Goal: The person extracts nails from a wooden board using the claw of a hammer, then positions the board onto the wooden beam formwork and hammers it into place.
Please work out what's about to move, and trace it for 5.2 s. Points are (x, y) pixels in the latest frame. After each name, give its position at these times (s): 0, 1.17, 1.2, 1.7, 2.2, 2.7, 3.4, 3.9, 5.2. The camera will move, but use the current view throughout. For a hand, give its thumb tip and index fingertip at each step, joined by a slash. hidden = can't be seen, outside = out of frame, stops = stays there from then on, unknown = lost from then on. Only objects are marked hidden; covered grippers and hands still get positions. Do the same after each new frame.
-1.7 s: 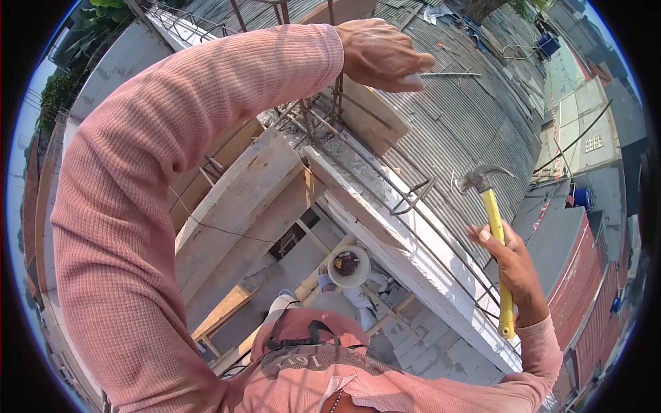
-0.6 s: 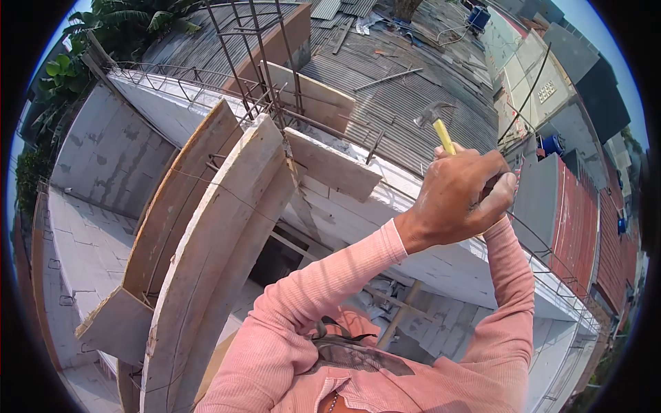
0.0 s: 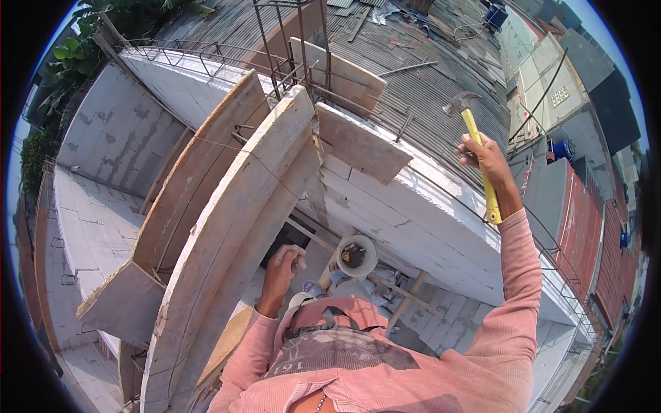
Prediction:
yellow-handled claw hammer: (478, 145) (332, 38) (330, 38) (337, 42) (422, 54) (489, 119) (307, 268) (385, 242) (226, 97)
small square plywood board: (124, 306) (124, 306) (124, 306) (124, 306) (124, 306) (124, 306) (124, 306) (124, 306) (126, 115)
left hand: (297, 249)/(305, 253) (245, 263)/(241, 255) (243, 264)/(239, 255) (199, 266)/(192, 246) (171, 278)/(151, 244) (169, 391)/(166, 389) (253, 289)/(252, 257) (120, 349)/(98, 333) (55, 137)/(68, 127)
right hand: (464, 134)/(460, 135) (320, 38)/(326, 43) (319, 42)/(326, 44) (317, 52)/(328, 50) (382, 22)/(390, 29) (481, 110)/(478, 116) (288, 283)/(286, 276) (361, 252)/(357, 242) (161, 91)/(198, 89)

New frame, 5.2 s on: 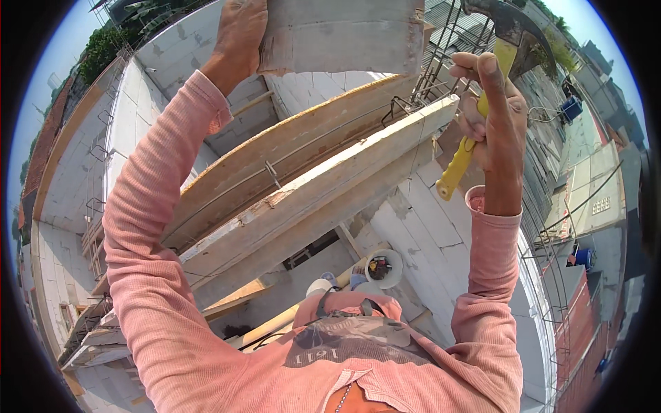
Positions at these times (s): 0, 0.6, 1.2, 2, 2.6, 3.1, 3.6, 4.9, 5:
yellow-handled claw hammer: (494, 83) (427, 7) (379, 44) (386, 55) (387, 50) (396, 44) (395, 50) (403, 49) (406, 50)
small square plywood board: (341, 31) (370, 11) (365, 62) (362, 69) (370, 65) (379, 64) (377, 67) (389, 71) (389, 73)
left hand: outside outside (351, 47)/(348, 62) (359, 58)/(339, 72) (361, 53)/(343, 65) (368, 53)/(342, 64) (365, 56)/(344, 64) (354, 56)/(357, 74) (351, 57)/(357, 75)
right hand: (483, 58)/(459, 63) (407, 5)/(413, 4) (382, 51)/(386, 48) (389, 61)/(395, 62) (389, 58)/(398, 58) (399, 50)/(410, 51) (398, 55)/(408, 55) (411, 54)/(420, 53) (415, 56)/(421, 55)

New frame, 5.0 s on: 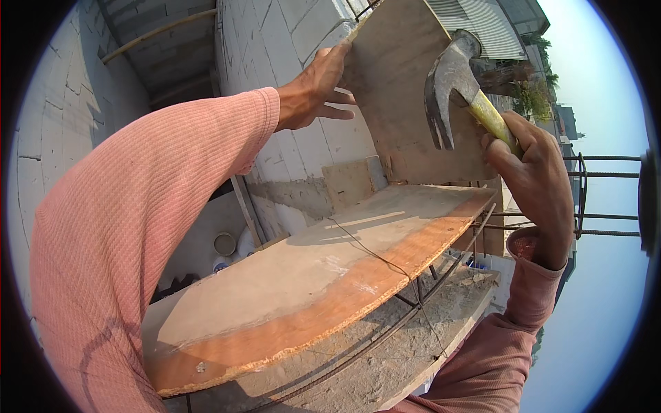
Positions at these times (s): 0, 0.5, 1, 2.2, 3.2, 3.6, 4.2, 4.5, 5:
yellow-handled claw hammer: (485, 114) (483, 110) hidden (397, 397) (386, 391) (418, 343) (421, 350) (409, 391) outside
small square plywood board: (408, 101) (404, 104) (405, 77) hidden (331, 336) (300, 328) (325, 333) (369, 354) (391, 358)
left hand: (357, 34)/(340, 57) (403, 36)/(368, 20) (399, 12)/(360, 10) unknown

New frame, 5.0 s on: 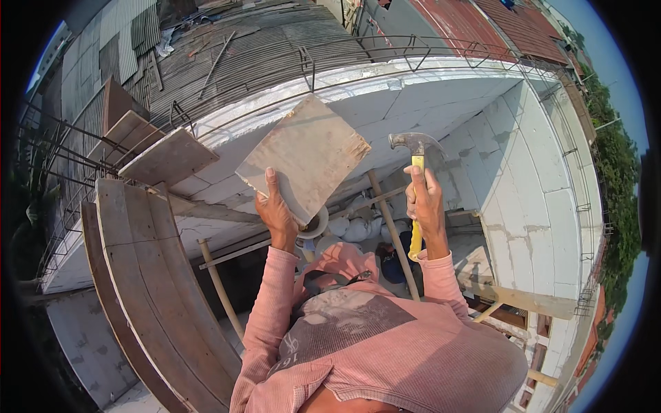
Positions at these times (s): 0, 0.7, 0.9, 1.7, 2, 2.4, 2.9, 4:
yellow-handled claw hammer: (417, 178) (381, 165) (382, 160) (383, 158) (398, 129) (374, 153) (337, 155) (359, 126)
small square plywood board: (305, 158) (314, 184) (315, 177) (331, 174) (326, 164) (301, 168) (266, 216) (304, 142)
left hand: (270, 171)/(272, 167) (288, 229)/(299, 217) (265, 211)/(291, 205) (313, 157)/(310, 160) (303, 145)/(305, 152) (274, 150)/(279, 156) (237, 217)/(249, 216) (286, 143)/(281, 146)
right hand: (416, 168)/(407, 176) (361, 162)/(369, 157) (364, 159)/(372, 151) (364, 150)/(372, 150) (389, 132)/(392, 133) (369, 156)/(368, 157) (338, 157)/(332, 163) (350, 143)/(355, 140)

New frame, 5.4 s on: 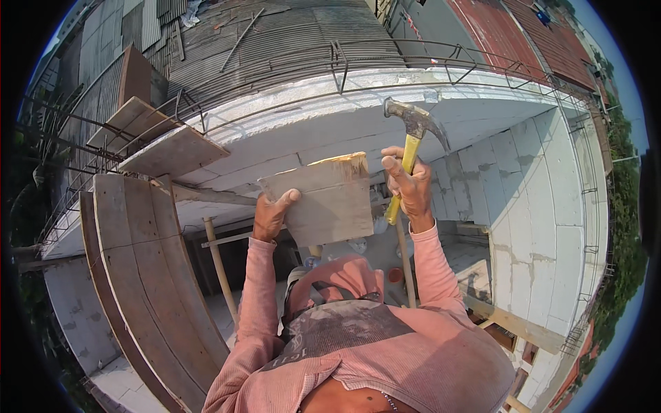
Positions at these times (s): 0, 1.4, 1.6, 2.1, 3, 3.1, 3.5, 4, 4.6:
yellow-handled claw hammer: (409, 155) (348, 201) (361, 200) (368, 195) (358, 215) (364, 224) (375, 215) (373, 231) (371, 214)
small square plywood board: (322, 200) (309, 245) (301, 247) (304, 248) (304, 254) (304, 256) (311, 260) (307, 261) (306, 254)
left hand: (291, 188)/(291, 185) (289, 224)/(286, 233) (272, 225)/(277, 232) (274, 227)/(280, 226) (272, 239)/(277, 236) (272, 242)/(276, 238) (286, 250)/(287, 248) (283, 251)/(285, 246) (279, 239)/(283, 238)
right hand: (387, 158)/(386, 153) (333, 213)/(351, 215) (361, 200)/(359, 206) (369, 203)/(367, 193) (359, 231)/(356, 213) (360, 238)/(357, 219) (376, 225)/(375, 222) (360, 249)/(381, 257) (365, 231)/(376, 234)

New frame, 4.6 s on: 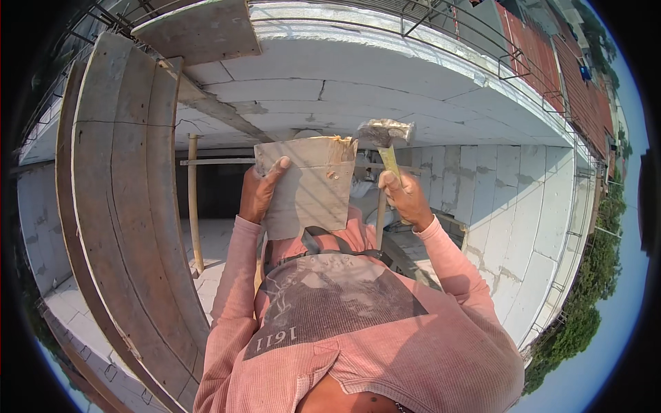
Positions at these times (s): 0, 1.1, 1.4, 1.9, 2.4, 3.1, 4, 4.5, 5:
yellow-handled claw hammer: (390, 163) (395, 145) (389, 163) (406, 180) (397, 183) (385, 181) (361, 172) (370, 175) (339, 175)
small square plywood board: (307, 186) (313, 186) (306, 192) (316, 200) (310, 197) (309, 197) (298, 195) stops
left hand: (285, 160)/(285, 163) (295, 164)/(291, 163) (283, 177)/(280, 170) (294, 192)/(285, 186) (288, 183)/(286, 180) (284, 178)/(285, 174) (272, 178)/(270, 165) (278, 170)/(280, 163) (282, 155)/(283, 164)
right hand: (381, 178)/(387, 186) (398, 153)/(406, 177) (395, 170)/(396, 195) (413, 187)/(417, 217) (399, 196)/(406, 220) (380, 192)/(390, 218) (358, 187)/(370, 206) (355, 190)/(362, 200) (349, 178)/(354, 171)

